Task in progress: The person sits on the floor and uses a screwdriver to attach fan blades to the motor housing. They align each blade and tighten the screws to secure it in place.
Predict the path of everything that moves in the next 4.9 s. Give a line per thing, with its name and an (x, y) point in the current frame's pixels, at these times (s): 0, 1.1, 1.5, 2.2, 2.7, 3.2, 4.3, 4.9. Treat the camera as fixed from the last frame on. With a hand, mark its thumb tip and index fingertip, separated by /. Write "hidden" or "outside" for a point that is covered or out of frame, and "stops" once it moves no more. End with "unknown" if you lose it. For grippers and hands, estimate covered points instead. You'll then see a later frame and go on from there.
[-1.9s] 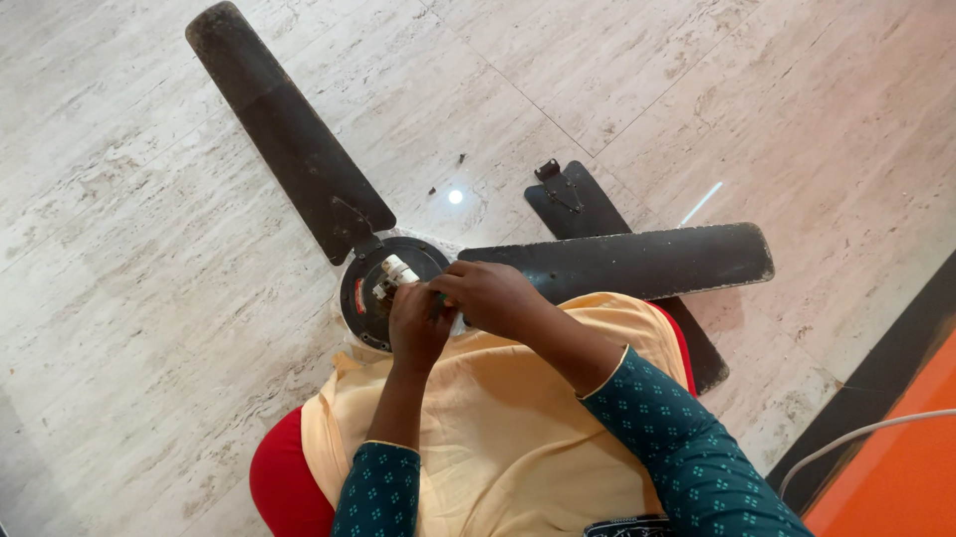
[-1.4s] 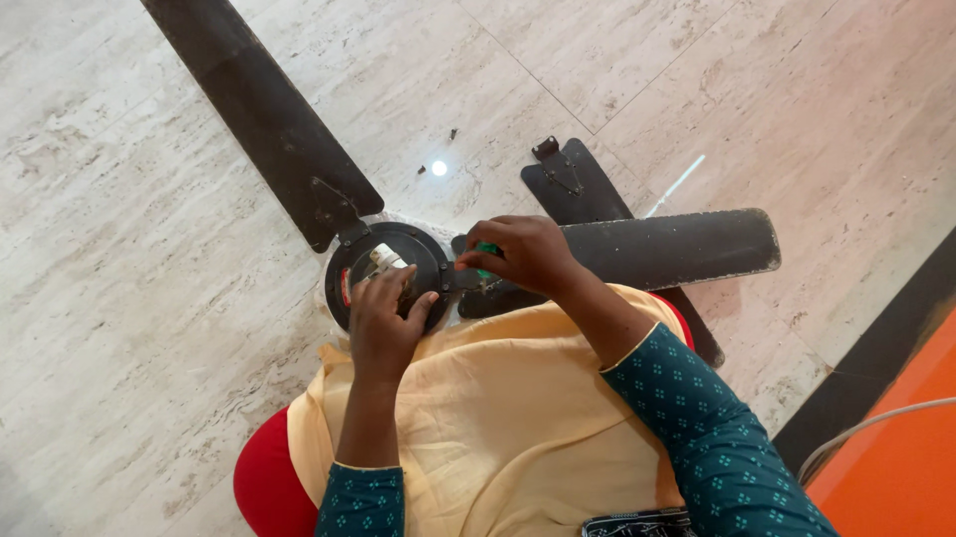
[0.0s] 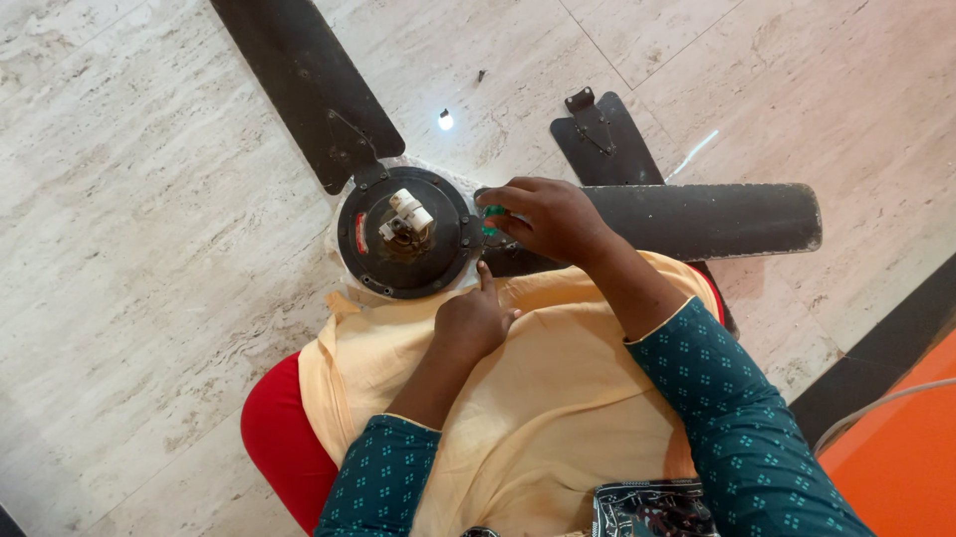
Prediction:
green-handled screwdriver: (491, 222) (475, 234) (483, 219) (469, 227) (462, 226) (467, 221) (458, 227) (459, 224)
left hand: (519, 312)/(478, 261) (521, 306)/(479, 259) (497, 274)/(465, 246) (470, 233)/(463, 210) (466, 234)/(462, 207) (472, 236)/(462, 207) stops
right hand: (489, 224)/(481, 202) (484, 238)/(473, 222) (461, 240)/(501, 212) (477, 236)/(460, 211) (461, 254)/(478, 213) (461, 232)/(473, 211) (469, 232)/(456, 214) (462, 233)/(457, 211)

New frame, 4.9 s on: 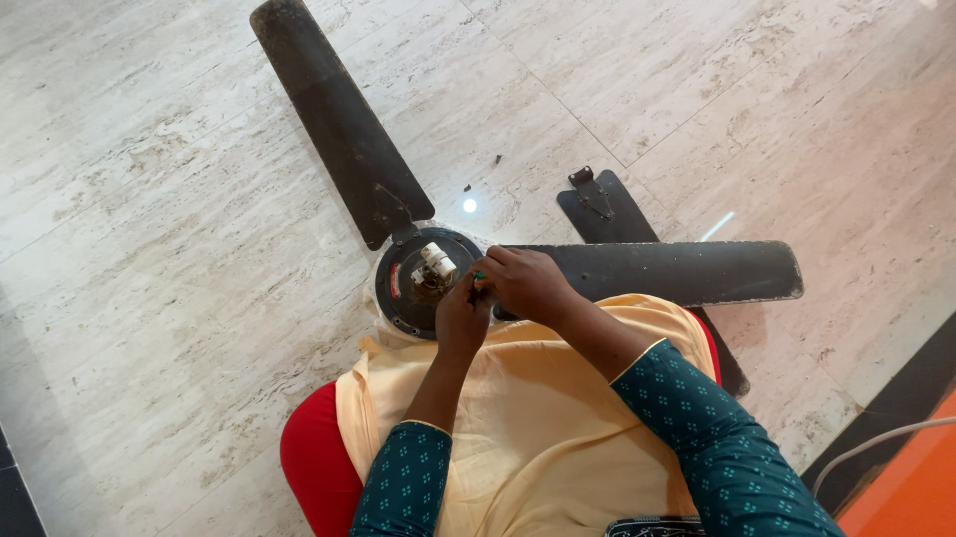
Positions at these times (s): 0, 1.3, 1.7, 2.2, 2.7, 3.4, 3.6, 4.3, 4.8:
left hand: (493, 290)/(482, 273) (496, 288)/(486, 271) (496, 288)/(487, 276) (495, 287)/(486, 280) (493, 286)/(484, 278) (492, 286)/(485, 277) (489, 284)/(485, 279) (477, 294)/(473, 267) (447, 272)/(423, 244)
right hand: (482, 288)/(478, 269) (489, 284)/(474, 268) (500, 282)/(477, 264) (496, 283)/(476, 267) (498, 282)/(464, 261) (490, 287)/(478, 266) (489, 288)/(480, 270) (493, 293)/(500, 286) (493, 292)/(498, 291)

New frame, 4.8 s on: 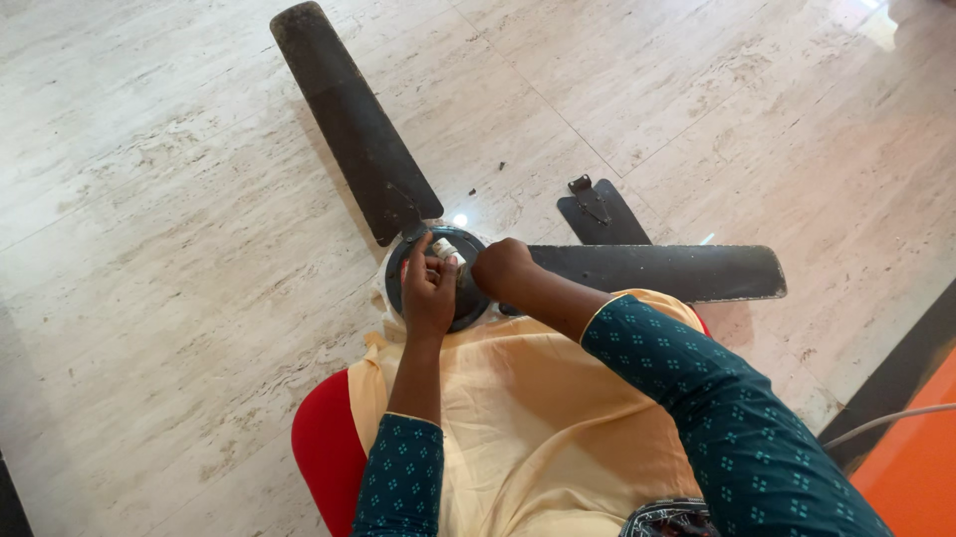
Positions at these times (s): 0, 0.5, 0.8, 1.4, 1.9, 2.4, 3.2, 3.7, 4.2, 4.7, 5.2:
black ceiling fan motor with two attached blades: (439, 279) (432, 276) (431, 275) (436, 281) (438, 279) (444, 272) (439, 268) (452, 255) (446, 248) (445, 250) (441, 255)
loose black fan blade: (644, 283) (644, 283) (644, 283) (644, 283) (644, 283) (644, 283) (644, 283) (644, 283) (633, 269) (628, 269) (641, 233)
green-handled screwdriver: hidden hidden hidden hidden hidden hidden (515, 286) (575, 190) (597, 186) (615, 179) (639, 142)
left hand: (453, 260)/(430, 235) (451, 257)/(434, 236) (450, 257)/(434, 236) (449, 260)/(432, 239) (444, 254)/(427, 236) (440, 250)/(426, 233) (430, 245)/(422, 231) (443, 245)/(433, 231) (451, 240)/(439, 226) stops
right hand: (495, 284)/(499, 284) (494, 280)/(497, 279) (503, 293)/(503, 289) (499, 286)/(505, 275) (503, 289)/(506, 283) (499, 283)/(502, 281) (520, 293)/(527, 293) (557, 217)/(584, 204) (577, 225)/(613, 182) (588, 215)/(624, 184) (624, 139)/(634, 157)

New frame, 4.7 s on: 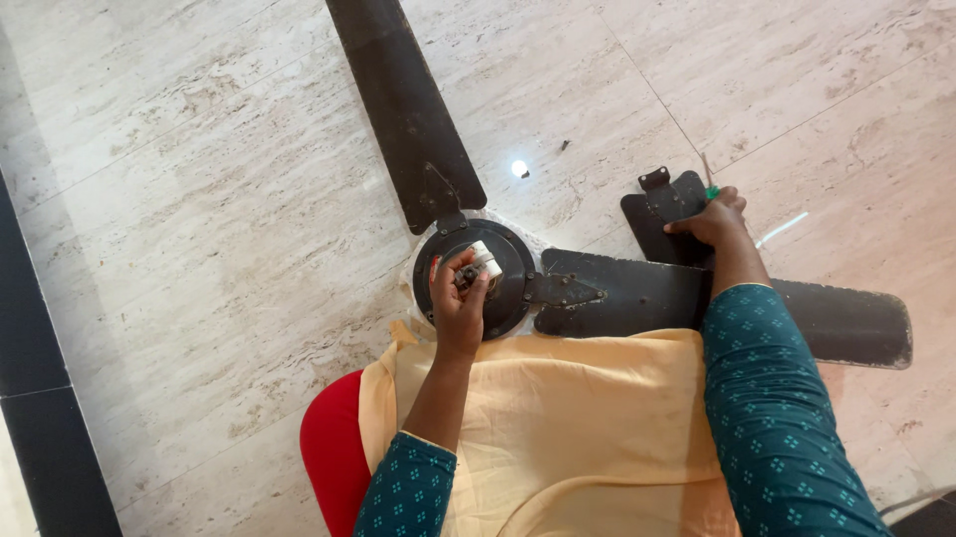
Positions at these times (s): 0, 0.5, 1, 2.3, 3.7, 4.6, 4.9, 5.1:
loose black fan blade: (704, 291) (729, 258) (773, 212) (721, 326) (721, 323) (666, 315) (670, 311) (693, 305)
green-handled screwdriver: (711, 188) (754, 152) (667, 174) (555, 304) (550, 294) (522, 328) (522, 329) (530, 317)
left hand: (483, 274)/(472, 253) (480, 274)/(471, 254) (482, 279)/(472, 259) (481, 290)/(474, 254) (439, 289)/(423, 251) (477, 289)/(427, 235) (477, 289)/(439, 243) (479, 289)/(440, 248)
right hand: (665, 229)/(722, 194) (734, 146)/(742, 170) (646, 155)/(679, 178) (537, 325)/(573, 313) (537, 318)/(562, 294) (514, 344)/(533, 326) (514, 344)/(535, 330) (524, 333)/(544, 324)

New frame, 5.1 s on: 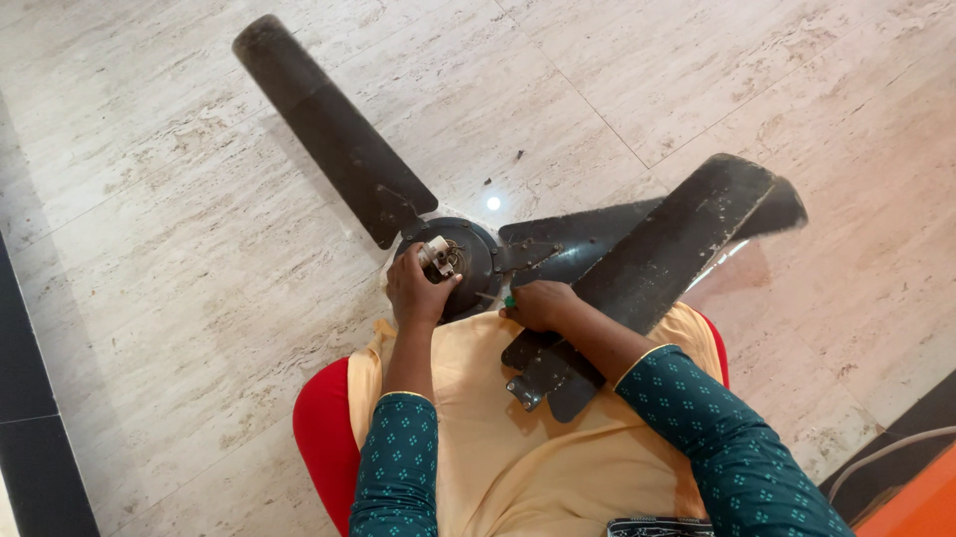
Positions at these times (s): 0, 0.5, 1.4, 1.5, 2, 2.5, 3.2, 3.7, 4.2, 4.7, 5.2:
black ceiling fan motor with two attached blades: (448, 268) (449, 267) (449, 271) (449, 271) (444, 273) (444, 266) (448, 249) (460, 238) (451, 242) (456, 241) (477, 246)
loose black fan blade: (648, 279) (656, 271) (671, 273) (688, 270) (683, 273) (666, 264) (614, 218) (584, 178) (574, 170) (733, 146) (758, 262)
green-handled screwdriver: (506, 301) (510, 270) (520, 266) (529, 260) (531, 254) (525, 232) (506, 191) (476, 171) (467, 168) (577, 138) (618, 224)
left hand: (458, 279)/(421, 244) (457, 277)/(416, 245) (429, 248)/(424, 250) (429, 249)/(423, 249) (435, 250)/(422, 252) (434, 249)/(412, 249) (441, 242)/(427, 259) (447, 238)/(440, 257) (439, 243)/(435, 259) (458, 242)/(443, 250) (379, 324)/(348, 301)
right hand: (502, 315)/(520, 308) (505, 278)/(524, 275) (517, 278)/(537, 281) (523, 272)/(546, 275) (522, 263)/(544, 270) (517, 239)/(537, 249) (501, 199)/(518, 201) (474, 179)/(486, 160) (466, 176)/(472, 155) (572, 146)/(594, 143) (607, 232)/(624, 229)

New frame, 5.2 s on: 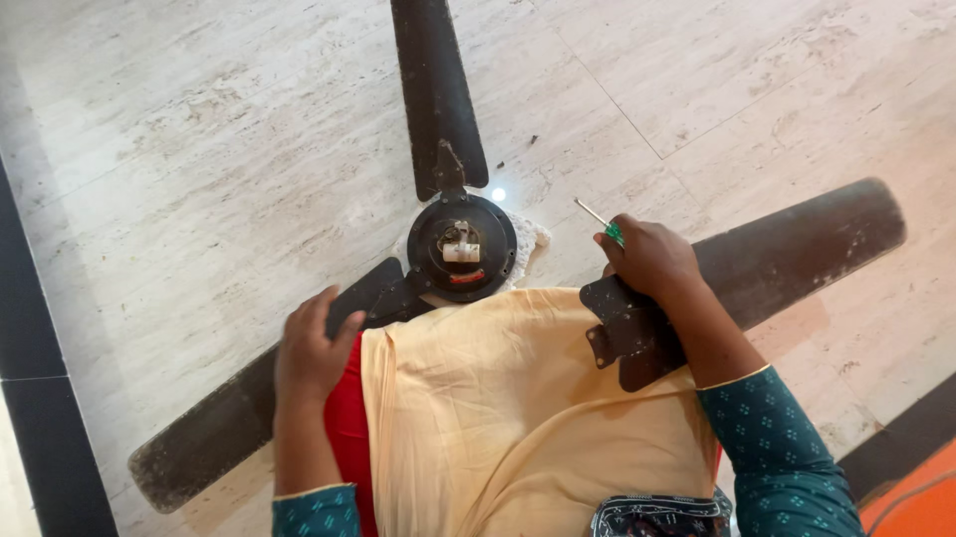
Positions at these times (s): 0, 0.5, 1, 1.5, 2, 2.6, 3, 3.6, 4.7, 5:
loose black fan blade: (750, 277) (756, 288) (759, 286) (762, 281) (758, 281) (767, 277) (766, 276) (761, 279) (755, 297) (754, 300)
green-handled screwdriver: (609, 228) (603, 235) (598, 238) (596, 237) (596, 238) (595, 236) (595, 235) (594, 237) (591, 247) (593, 246)
left hand: (360, 317)/(331, 292) (446, 311)/(443, 297) (420, 300)/(449, 316) (402, 300)/(439, 319) (421, 303)/(459, 300) (418, 286)/(446, 280) (418, 285)/(450, 290) (409, 285)/(439, 279) (407, 268)/(447, 257) (456, 260)/(459, 253)
right hand: (598, 236)/(616, 233) (594, 244)/(612, 241) (589, 247)/(607, 245) (587, 247)/(605, 245) (586, 247)/(603, 246) (585, 244)/(604, 243) (586, 244)/(605, 242) (586, 246)/(603, 246) (582, 256)/(598, 255) (584, 256)/(599, 254)

